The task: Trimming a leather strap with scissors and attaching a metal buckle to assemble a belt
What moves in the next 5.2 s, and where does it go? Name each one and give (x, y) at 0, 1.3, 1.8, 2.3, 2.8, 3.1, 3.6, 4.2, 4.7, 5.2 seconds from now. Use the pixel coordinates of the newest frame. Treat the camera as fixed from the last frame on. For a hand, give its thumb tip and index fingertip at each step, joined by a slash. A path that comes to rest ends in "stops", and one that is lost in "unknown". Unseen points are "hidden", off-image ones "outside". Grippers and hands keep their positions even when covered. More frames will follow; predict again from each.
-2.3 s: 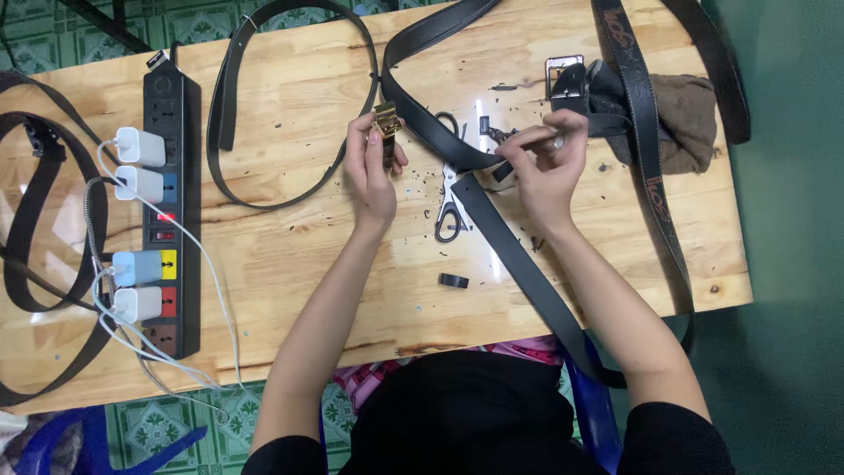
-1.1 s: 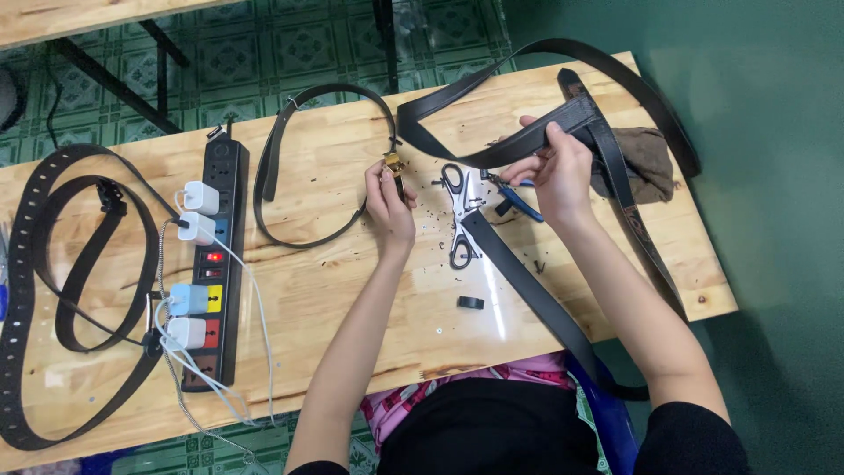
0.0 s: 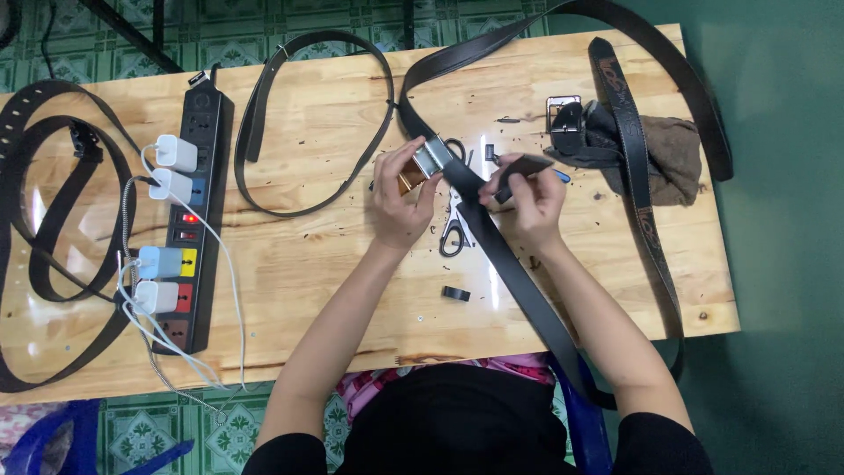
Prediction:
metal clamp buckle: (423, 162) (451, 180) (447, 178) (454, 179) (459, 182) (464, 186) (466, 190) (465, 195) (464, 193) (420, 164)
long plain black leather strap: (455, 57) (473, 53) (468, 55) stops
left hand: (439, 170)/(415, 146) (452, 190)/(455, 149) (446, 180)/(459, 155) (464, 191)/(466, 165) (463, 194)/(471, 170) (470, 199)/(475, 173) (470, 204)/(473, 171) (474, 212)/(474, 175) (478, 209)/(464, 167) (436, 167)/(403, 136)
right hand: (513, 174)/(500, 159) (477, 190)/(481, 160) (471, 193)/(472, 170) (475, 194)/(477, 170) (476, 194)/(482, 169) (479, 196)/(480, 172) (475, 206)/(481, 167) (475, 211)/(483, 169) (476, 212)/(483, 177) (488, 173)/(505, 148)

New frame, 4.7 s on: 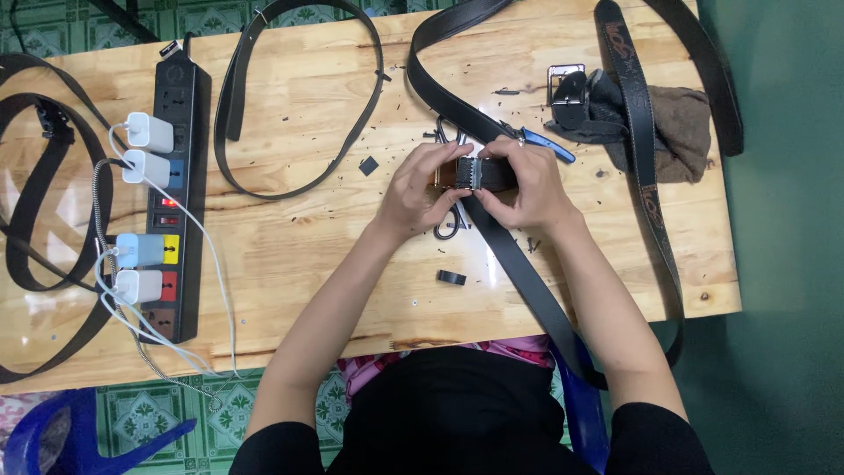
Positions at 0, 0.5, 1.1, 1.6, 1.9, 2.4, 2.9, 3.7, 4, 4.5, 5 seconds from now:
metal clamp buckle: (459, 173) (412, 140) (420, 134) stops
long plain black leather strap: (456, 18) (460, 16) (467, 11) (464, 11) (463, 12) (453, 7) (446, 9) (461, 7) (466, 1) outside outside
blue-handled cutting pliers: (534, 139) (534, 139) (534, 139) (534, 139) (534, 139) (534, 139) (507, 133) (513, 133) (498, 149) (478, 159) (479, 163)
left hand: (475, 189)/(460, 143) (430, 143)/(394, 110) (459, 175)/(459, 143) (456, 166)/(462, 158) (450, 164)/(464, 165) (423, 149)/(430, 163) (370, 129)/(384, 130) (443, 161)/(434, 137) (448, 160)/(435, 137) (457, 164)/(439, 125) (458, 161)/(445, 131)
right hand: (473, 192)/(480, 154) (485, 150)/(504, 122) (461, 175)/(471, 144) (457, 173)/(463, 156) (461, 169)/(464, 153) (456, 173)/(466, 142) (496, 144)/(509, 152) (511, 149)/(522, 134) (489, 161)/(501, 136) (469, 155)/(475, 137) (473, 157)/(473, 142)

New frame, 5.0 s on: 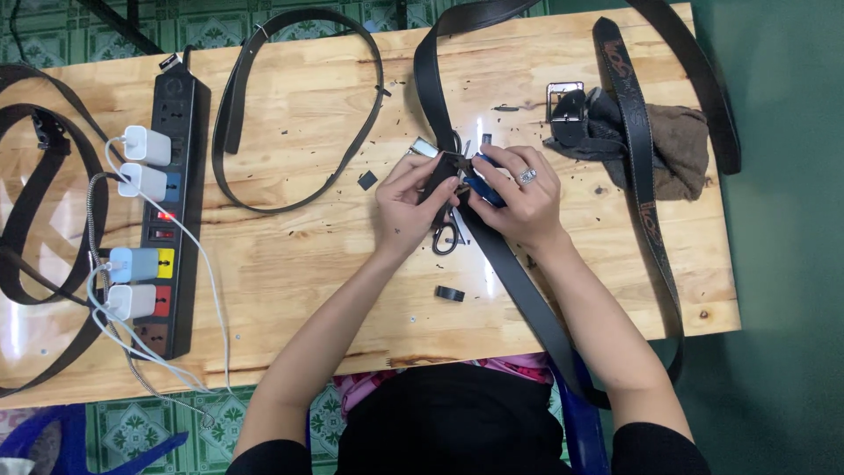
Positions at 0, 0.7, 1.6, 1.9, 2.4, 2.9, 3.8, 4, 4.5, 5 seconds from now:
long plain black leather strap: (468, 16) (464, 17) (463, 19) (458, 21) (454, 23) (451, 25) (447, 28) (450, 27) (450, 27) (460, 22)
blue-handled cutting pliers: (477, 182) (471, 183) (469, 183) (467, 181) (473, 177) (468, 178) (493, 148) (509, 155) stops
black-handled scissors: (447, 219) (447, 219) (447, 219) (447, 219) (447, 219) (447, 219) (447, 219) (447, 219) (445, 201) (485, 161)
left hand: (456, 179)/(444, 148) (453, 179)/(440, 151) (453, 181)/(441, 152) (457, 180)/(441, 149) (450, 174)/(441, 146) (422, 161)/(437, 147) (361, 159)/(379, 149) (348, 165)/(366, 156) (338, 160)/(356, 151) (346, 158)/(364, 151)
right hand: (471, 175)/(472, 161) (466, 177)/(468, 162) (467, 174)/(470, 162) (464, 173)/(467, 161) (470, 171)/(475, 156) (466, 172)/(474, 154) (478, 164)/(488, 164) (451, 210)/(459, 203) (432, 264)/(444, 228) (507, 202)/(499, 168)

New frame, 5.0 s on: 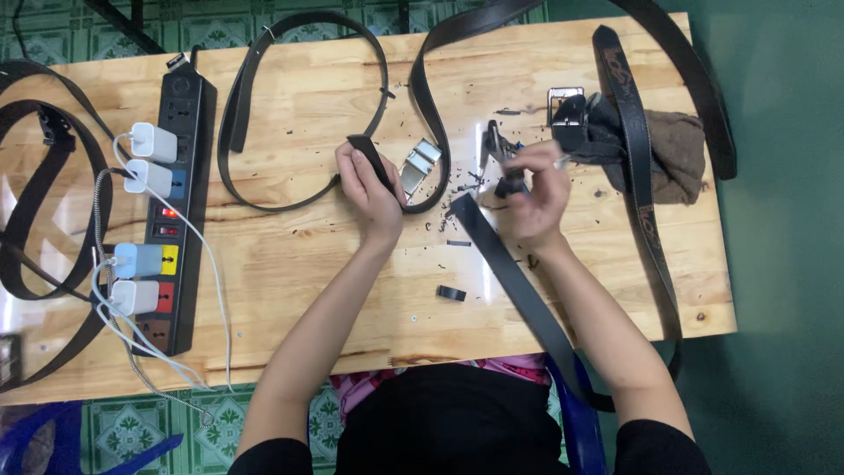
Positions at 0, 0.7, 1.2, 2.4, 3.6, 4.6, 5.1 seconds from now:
black-handled scissors: (494, 153) (512, 146) (497, 176) (494, 195) (515, 133) (490, 153) (471, 162)
left hand: (353, 155)/(370, 149) (420, 159)/(404, 142) (431, 164)/(415, 147) (439, 173)/(436, 159) (442, 170)/(427, 167) (425, 168)/(443, 152) (419, 156)/(426, 145)
right hand: (511, 199)/(503, 166) (615, 127)/(570, 121) (575, 127)/(532, 135) (468, 177)/(481, 135) (502, 159)/(488, 157) (492, 192)/(487, 209) (478, 185)/(493, 178)

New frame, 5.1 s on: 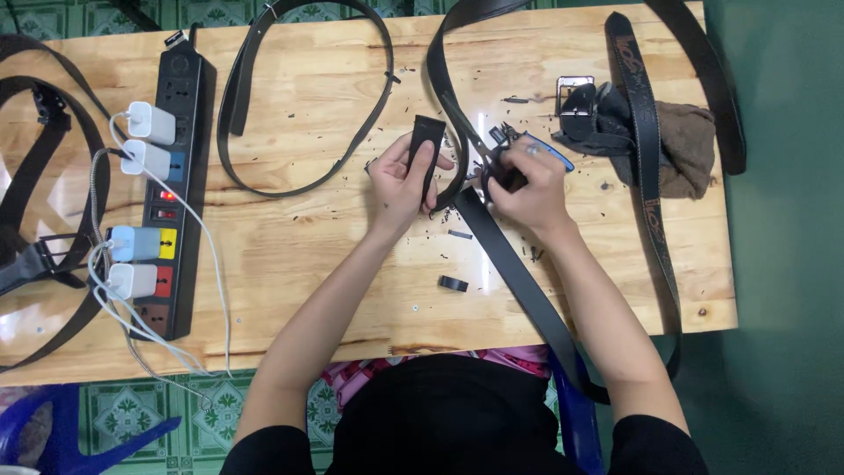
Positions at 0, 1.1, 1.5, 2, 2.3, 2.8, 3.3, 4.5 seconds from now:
black-handled scissors: (483, 150) (459, 156) (461, 154) (491, 137) (488, 139) (481, 137) (475, 140) (470, 149)
left hand: (427, 143)/(434, 132) (408, 144)/(403, 117) (410, 143)/(405, 115) (421, 140)/(433, 134) (421, 137)/(445, 126) (409, 137)/(443, 149) (407, 135)/(420, 129) (389, 121)/(413, 122)

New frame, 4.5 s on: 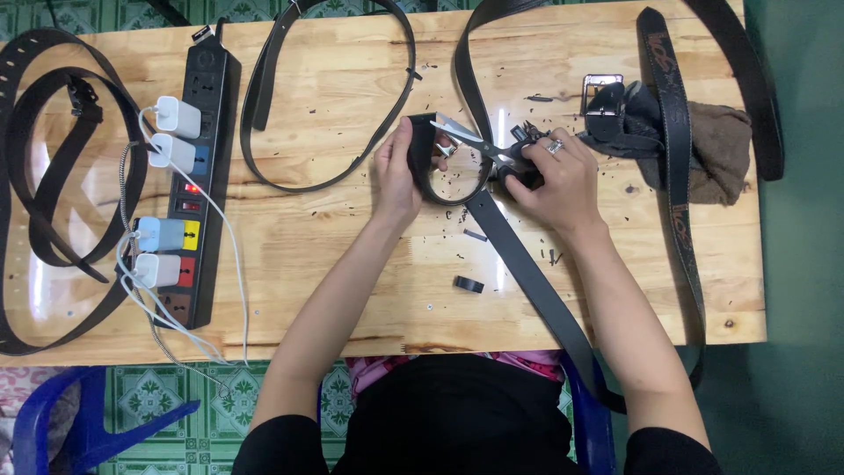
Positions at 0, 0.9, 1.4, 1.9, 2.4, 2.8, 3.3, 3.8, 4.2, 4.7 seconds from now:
long plain black leather strap: (498, 7) (496, 9) (496, 9) (492, 10) (494, 8) (493, 10) (496, 7) (498, 6) (494, 10) outside
black-handled scissors: (488, 149) (488, 143) (486, 143) (486, 145) (485, 146) (485, 144) (485, 144) (483, 147) (483, 150) (480, 166)
right hand: (504, 169)/(526, 161) (515, 156)/(532, 150) (509, 161)/(525, 155) (502, 168)/(519, 159) (508, 174)/(525, 158) (505, 165)/(526, 159) (506, 162)/(526, 156) (501, 167)/(518, 161) (500, 177)/(514, 173) (492, 199)/(508, 218)

